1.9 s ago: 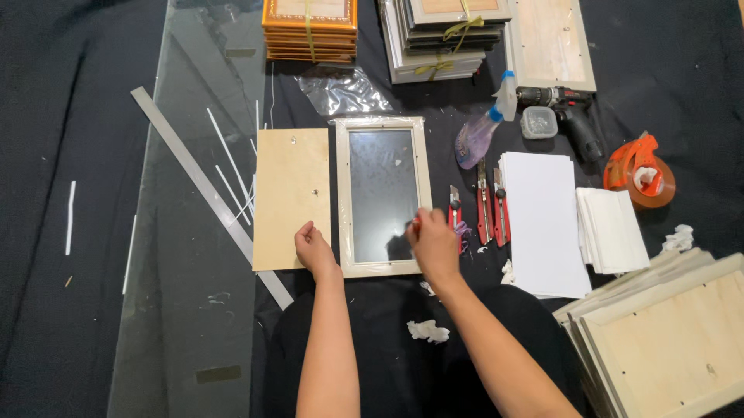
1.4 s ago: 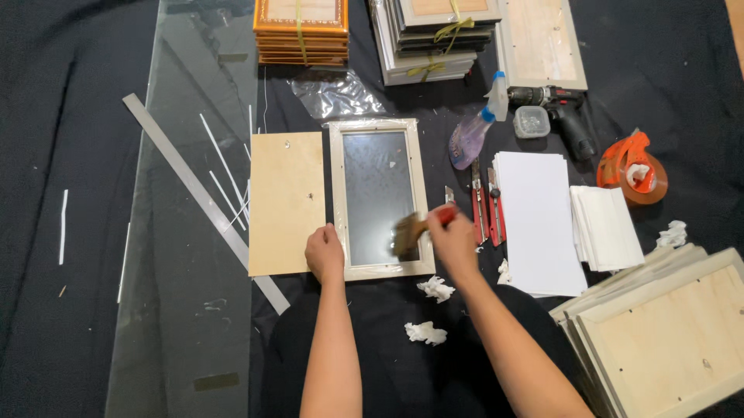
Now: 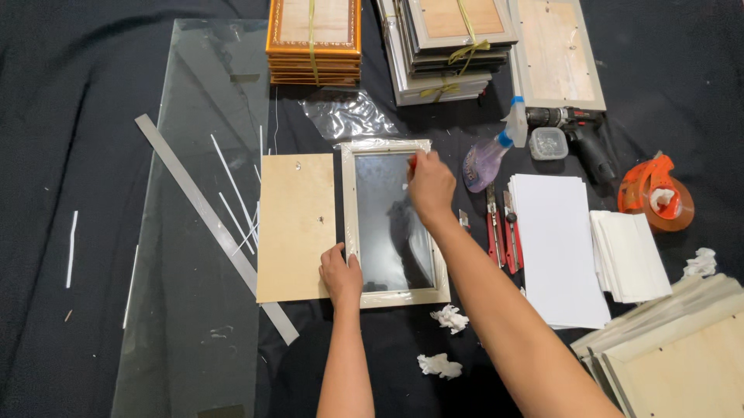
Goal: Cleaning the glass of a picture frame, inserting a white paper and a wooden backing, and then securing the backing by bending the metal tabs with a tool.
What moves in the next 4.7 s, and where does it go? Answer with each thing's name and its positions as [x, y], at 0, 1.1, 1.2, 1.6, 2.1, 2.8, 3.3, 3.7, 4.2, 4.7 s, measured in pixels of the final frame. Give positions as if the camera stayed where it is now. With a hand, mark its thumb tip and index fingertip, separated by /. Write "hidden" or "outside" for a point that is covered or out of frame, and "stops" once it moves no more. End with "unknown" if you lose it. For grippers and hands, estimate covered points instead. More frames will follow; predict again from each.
paintbrush with red-tipped wooden handle: [413, 166] [419, 132] [445, 146] [435, 302] [452, 245] [400, 242] [402, 210] [400, 227] [403, 132] [400, 115]
right hand: [413, 166]/[418, 169] [416, 129]/[429, 133] [443, 143]/[449, 148] [437, 262]/[438, 270] [481, 216]/[466, 226] [411, 210]/[412, 220] [424, 188]/[422, 198] [414, 199]/[414, 206] [425, 118]/[423, 129] [405, 104]/[409, 108]

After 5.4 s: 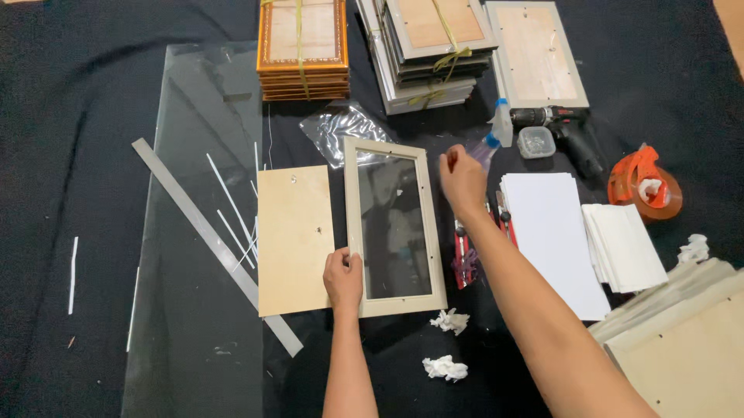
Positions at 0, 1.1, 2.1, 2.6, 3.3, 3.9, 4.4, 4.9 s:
paintbrush with red-tipped wooden handle: hidden [449, 262] [522, 273] stops
spray bottle with purple liquid and blue nozzle: [489, 145] [489, 145] [489, 145] [485, 182] [427, 298] [425, 298] [423, 297] [458, 228]
right hand: [443, 157]/[449, 162] [457, 248]/[459, 247] [515, 169]/[525, 162] [489, 143]/[504, 146] [402, 244]/[423, 261] [397, 243]/[416, 260] [391, 243]/[412, 260] [459, 185]/[468, 181]

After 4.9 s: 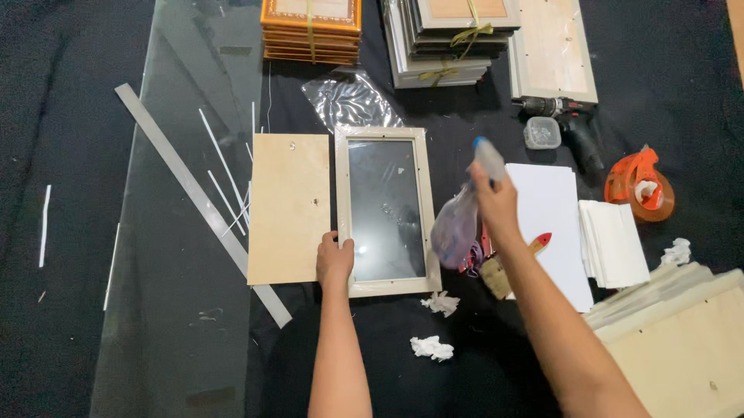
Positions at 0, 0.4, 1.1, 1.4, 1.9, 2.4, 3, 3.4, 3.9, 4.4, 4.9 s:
paintbrush with red-tipped wooden handle: [508, 267] [508, 267] [508, 267] [508, 267] [508, 267] [508, 267] [508, 267] [508, 267] [508, 267] [508, 267] [523, 266]
spray bottle with purple liquid and blue nozzle: [464, 211] [511, 116] [514, 121] stops
right hand: [470, 167]/[477, 164] [522, 94]/[544, 94] [498, 222]/[500, 219] [489, 234]/[487, 233] [490, 236]/[490, 236] [490, 235]/[489, 235] [482, 237]/[498, 228] [474, 249]/[492, 230] [503, 243]/[515, 233] [497, 243]/[512, 240] [518, 238]/[519, 234]

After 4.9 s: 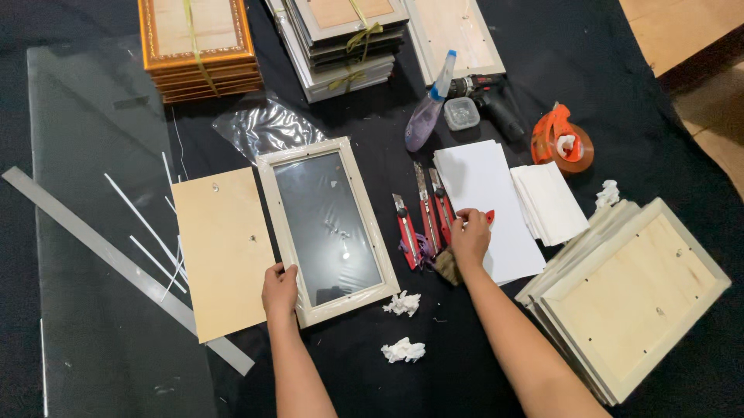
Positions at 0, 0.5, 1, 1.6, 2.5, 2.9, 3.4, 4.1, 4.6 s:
crumpled white tissue: [402, 351] [402, 351] [402, 351] [370, 317] [317, 233] [329, 196] [298, 223] [292, 204] [301, 248]
left hand: [296, 266]/[283, 266] [296, 266]/[284, 265] [296, 264]/[284, 264] [297, 270]/[282, 257] [294, 279]/[280, 251] stops
right hand: [461, 219]/[461, 216] [500, 224]/[500, 219] [403, 315]/[404, 299] [381, 319]/[378, 311] [321, 235]/[320, 233] [334, 198]/[333, 193] [304, 224]/[304, 224] [294, 209]/[291, 199] [301, 250]/[298, 244]

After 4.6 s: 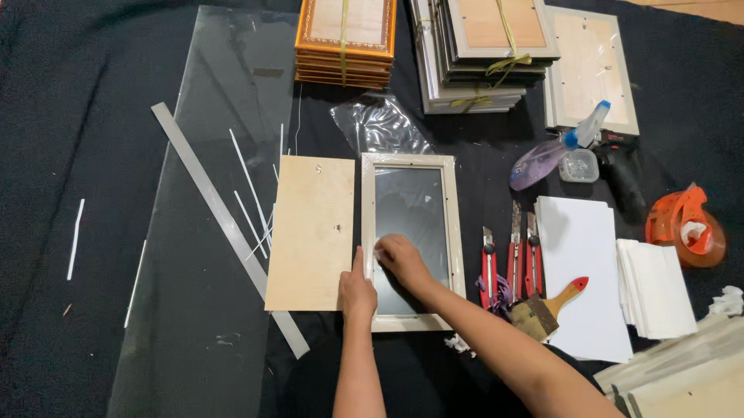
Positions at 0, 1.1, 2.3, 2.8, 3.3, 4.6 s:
crumpled white tissue: [378, 253] [380, 168] [419, 180] [378, 195] [414, 200] [442, 222]
right hand: [377, 255]/[376, 248] [379, 173]/[381, 167] [420, 188]/[420, 181] [375, 198]/[379, 199] [416, 206]/[416, 204] [445, 231]/[445, 225]

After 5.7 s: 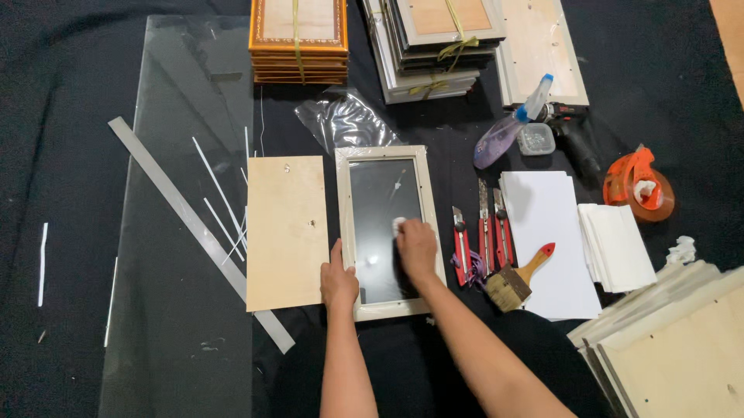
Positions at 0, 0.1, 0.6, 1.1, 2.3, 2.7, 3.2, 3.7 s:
crumpled white tissue: [399, 225] [421, 226] [388, 237] [361, 261] [359, 274] [421, 265] [427, 275] [397, 289]
right hand: [400, 235]/[401, 230] [424, 236]/[426, 231] [390, 247]/[390, 243] [362, 265]/[364, 261] [361, 284]/[364, 281] [422, 275]/[421, 272] [431, 284]/[432, 278] [399, 290]/[399, 292]

